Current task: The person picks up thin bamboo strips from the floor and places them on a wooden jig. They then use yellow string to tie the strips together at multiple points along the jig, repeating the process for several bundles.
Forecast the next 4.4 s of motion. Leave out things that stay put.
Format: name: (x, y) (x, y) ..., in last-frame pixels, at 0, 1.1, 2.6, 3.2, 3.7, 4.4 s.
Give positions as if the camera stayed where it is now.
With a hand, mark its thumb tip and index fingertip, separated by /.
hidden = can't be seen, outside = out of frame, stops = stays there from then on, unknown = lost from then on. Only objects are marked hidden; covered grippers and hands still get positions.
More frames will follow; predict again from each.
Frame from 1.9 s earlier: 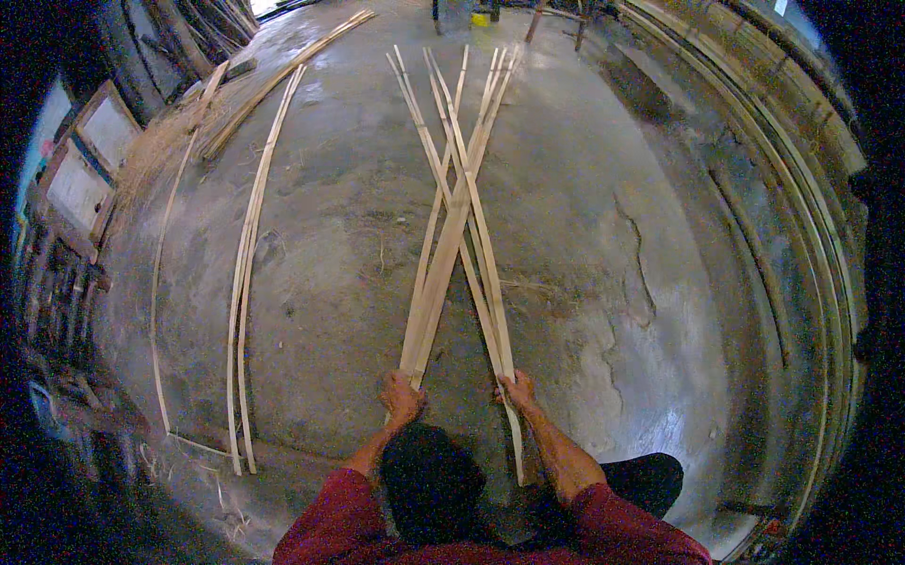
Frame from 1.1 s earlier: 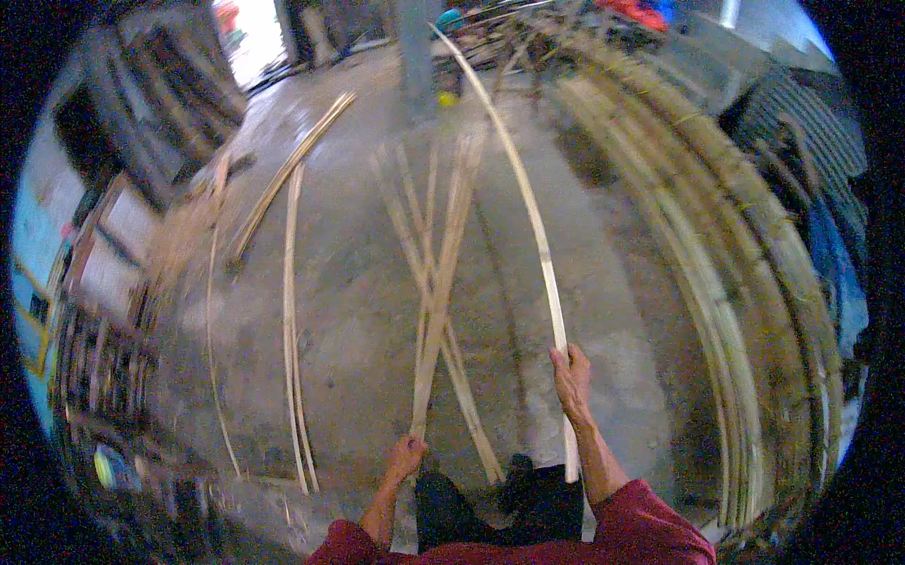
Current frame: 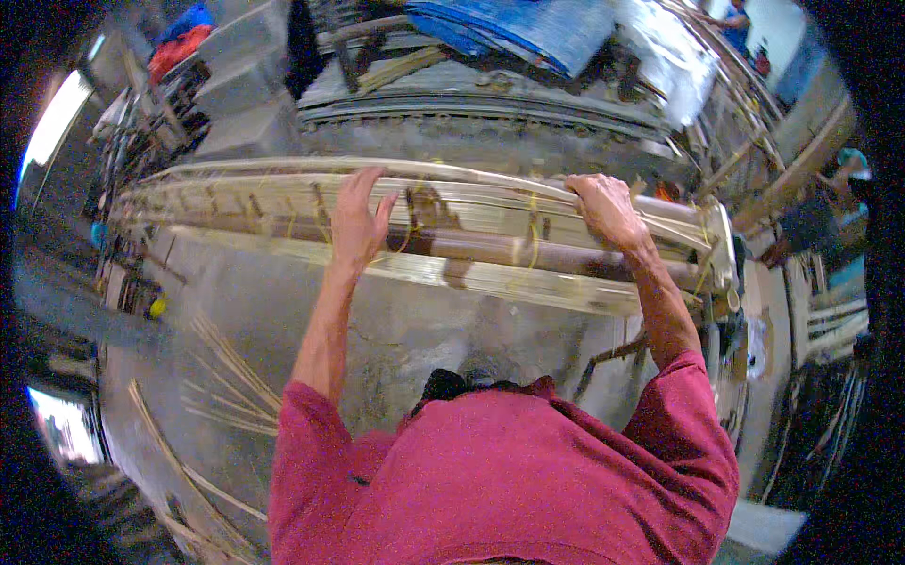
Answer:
thin bamboo strip: (382, 167) (417, 179) (389, 190) (424, 198) (421, 201) (440, 207)
yellow string: (403, 226) (403, 226) (432, 198) (427, 206) stops
yellow string: (534, 226) (534, 226) (534, 226) (540, 212) (532, 206) (524, 216)
yellow string: hidden hidden (620, 242) (620, 242) (620, 242) (651, 225)
left hand: (391, 199)/(379, 175) (423, 187)/(417, 182) (473, 165)/(472, 167) (542, 224)/(531, 221) (534, 191)/(522, 203) (623, 239)/(612, 231)
right hand: (580, 199)/(572, 189) (625, 211)/(623, 203) (397, 271)/(403, 269) (535, 214)/(540, 202) (506, 253)/(510, 252) (635, 226)/(637, 211)

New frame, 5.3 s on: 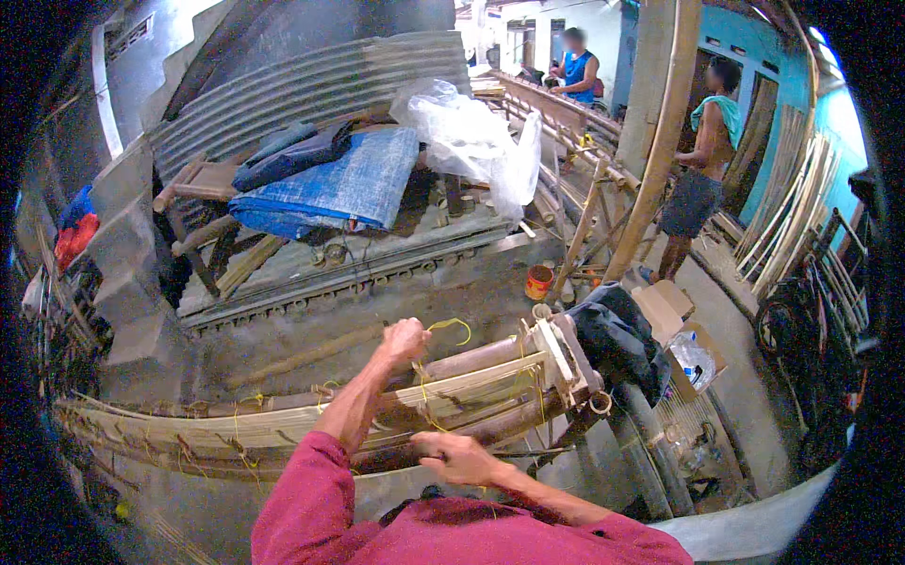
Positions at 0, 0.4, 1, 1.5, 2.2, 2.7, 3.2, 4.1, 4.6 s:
thin bamboo strip: (247, 417) (247, 417) (247, 417) (247, 417) (247, 417) (247, 417) (247, 417) (176, 395) (170, 397)
yellow string: (238, 438) (238, 438) (238, 438) (238, 438) (238, 438) (238, 438) (222, 419) (175, 404) (173, 386)
yellow string: (423, 381) (413, 398) stops
yellow string: (537, 388) (536, 385) (484, 336) (517, 352) (474, 324) (398, 372) (398, 372) (398, 372) hidden
left hand: (430, 334)/(413, 337) (511, 375)/(509, 366) (500, 354)/(483, 362) (494, 315)/(490, 333) (297, 248)/(311, 258) (153, 359)/(153, 357) (215, 402)/(216, 393) (190, 380)/(194, 390) (172, 339)/(180, 334)
right hand: (432, 457)/(432, 445) (542, 404)/(542, 407) (469, 330)/(479, 324) (493, 446)/(497, 437) (430, 515)/(433, 510) (225, 475)/(232, 468) (224, 438)/(238, 435) (168, 434)/(170, 431) (192, 451)/(191, 445)

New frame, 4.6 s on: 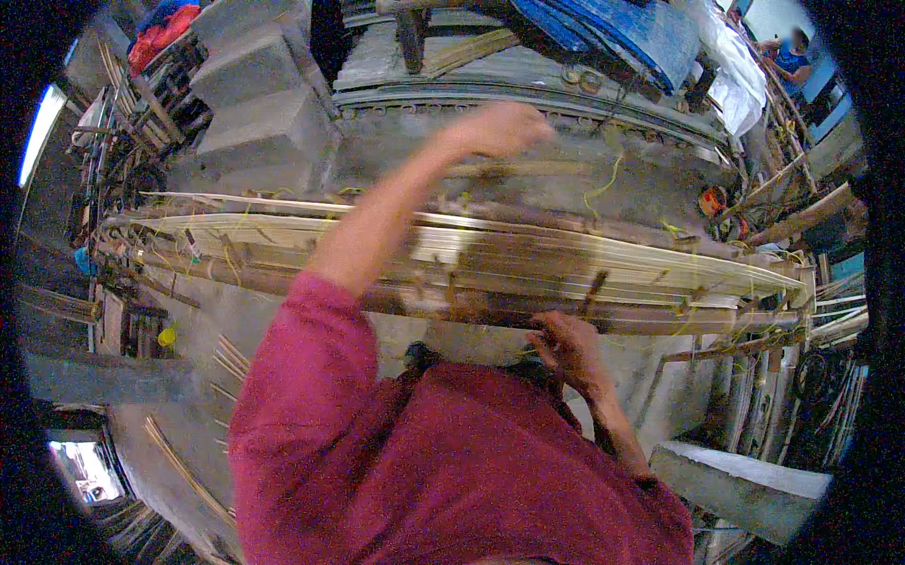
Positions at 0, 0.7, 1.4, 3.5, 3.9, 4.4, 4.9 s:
thin bamboo strip: (452, 220) (350, 202) (386, 209) (364, 210) (386, 219) (392, 214) (340, 213)
yellow string: (591, 226) (489, 271) (489, 271) (469, 219) (469, 247) (469, 247) hidden
yellow string: (390, 253) (390, 253) (390, 253) (390, 253) (423, 309) (367, 246) (272, 248)
left hand: (525, 132)/(520, 125) (214, 158)/(193, 170) (188, 216)/(177, 219) (383, 45)/(385, 42) (373, 217)/(374, 211) (379, 197)/(382, 202) (259, 141)/(273, 117)
right hand: (536, 329)/(539, 319) (541, 235)/(555, 231) (514, 230)/(529, 218) (380, 313)/(384, 292) (335, 183)/(353, 195) (322, 297)/(321, 287) (280, 287)/(291, 275)

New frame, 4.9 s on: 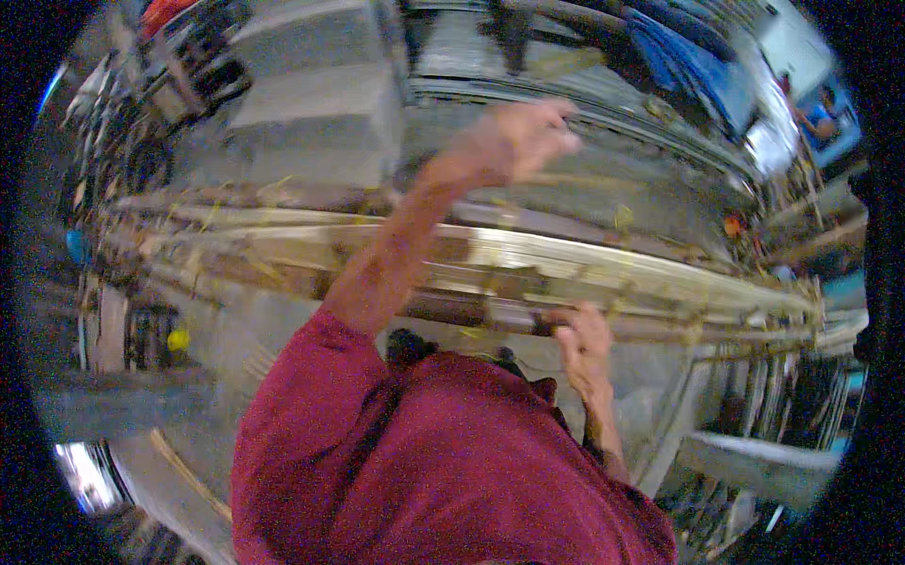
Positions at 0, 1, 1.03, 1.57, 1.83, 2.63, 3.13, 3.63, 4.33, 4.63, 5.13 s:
thin bamboo strip: (587, 242) (499, 234) (510, 238) hidden hidden hidden hidden hidden hidden hidden hidden
yellow string: (500, 268) (500, 268) (500, 268) (500, 268) (500, 268) (500, 268) (500, 268) (500, 268) (527, 260) (497, 178) (506, 236)
yellow string: (346, 255) (346, 255) (346, 255) (346, 255) (346, 255) (346, 255) (303, 113) (383, 223) (354, 221) stops
yellow string: (264, 247) (264, 247) (264, 247) (237, 183) (251, 159) (282, 229) (258, 218) stops
left hand: (540, 144)/(540, 115) (285, 201)/(288, 192) (286, 201)/(289, 195) (304, 200)/(310, 198) (311, 184)/(315, 190) (350, 156)/(354, 158) (385, 196)/(377, 202) (427, 152)/(419, 165) (503, 228)/(499, 220) (500, 220)/(487, 225) (536, 194)/(533, 195)
right hand: (551, 325)/(554, 310) (318, 252)/(331, 238) (305, 266)/(317, 252) (213, 168)/(238, 187) (299, 85)/(320, 89) (295, 262)/(311, 261) (387, 138)/(402, 149) (314, 289)/(320, 287) (446, 167)/(452, 165) (499, 143)/(490, 153) (447, 329)/(449, 323)

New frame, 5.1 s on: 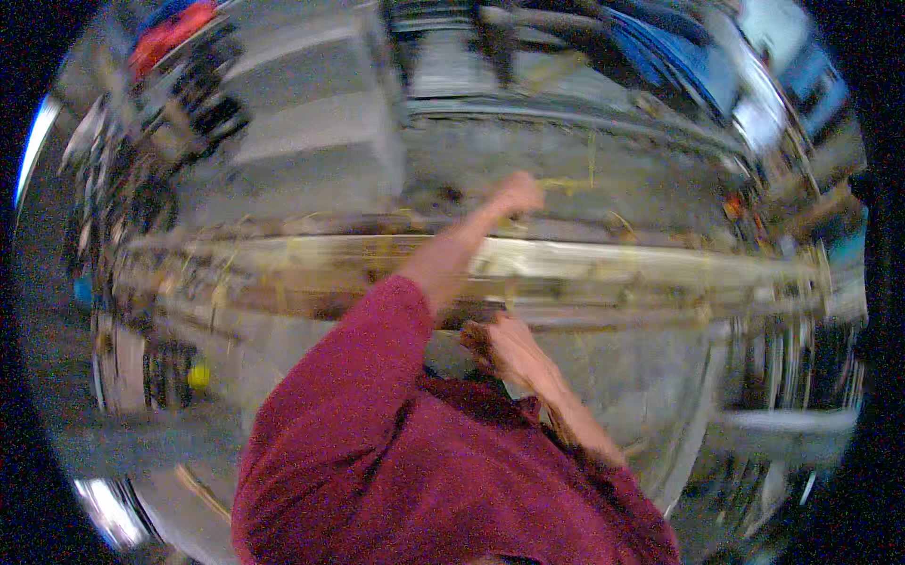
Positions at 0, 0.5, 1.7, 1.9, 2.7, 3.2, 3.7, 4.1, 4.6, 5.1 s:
thin bamboo strip: hidden hidden hidden hidden hidden hidden hidden hidden (457, 480) (480, 446)
yellow string: (516, 247) (378, 249) stops
yellow string: hidden hidden (275, 226) (295, 226) (250, 254) stops
yellow string: hidden hidden hidden hidden (202, 238) (214, 201) (220, 231) (205, 286) hidden hidden
left hand: (535, 203)/(533, 204) (250, 207)/(256, 202) (317, 182)/(309, 185) (303, 171)/(299, 180) (228, 231)/(235, 224) (221, 220)/(227, 229) (221, 177)/(226, 190) (234, 189)/(230, 189) (310, 242)/(325, 217) (408, 289)/(421, 266)
right hand: (477, 339)/(478, 333) (255, 300)/(266, 294) (235, 286)/(242, 285) (208, 287)/(221, 284) (161, 198)/(178, 207) (204, 165)/(204, 180) (186, 283)/(193, 286) (238, 310)/(235, 312) (377, 480)/(376, 478) (424, 443)/(430, 438)

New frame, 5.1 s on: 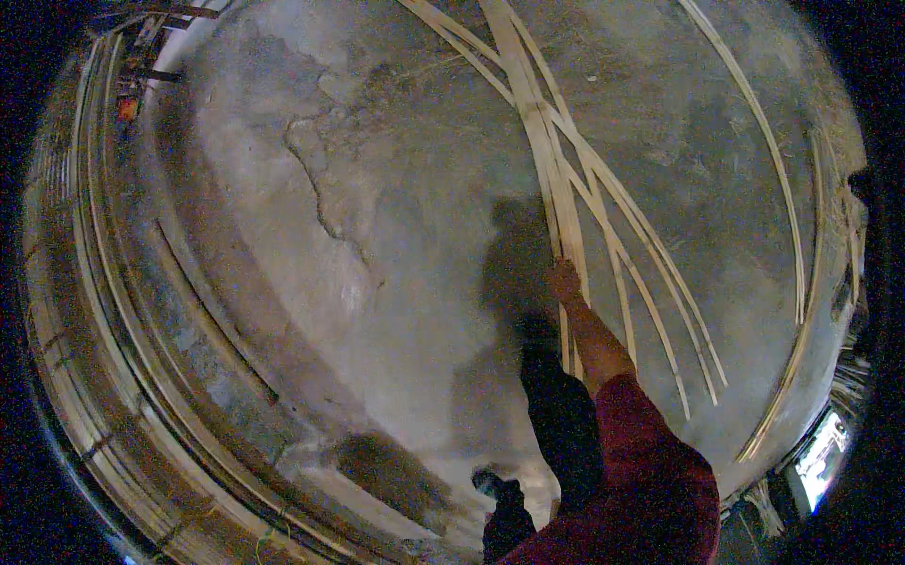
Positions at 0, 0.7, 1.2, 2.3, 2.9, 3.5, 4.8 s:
thin bamboo strip: (549, 184) (552, 145) hidden hidden (123, 486) (91, 460) (119, 453)
left hand: (282, 512)/(253, 504) (258, 519)/(229, 511) outside/(248, 559) unknown
right hand: (579, 268)/(568, 264) (589, 265)/(597, 250) unknown

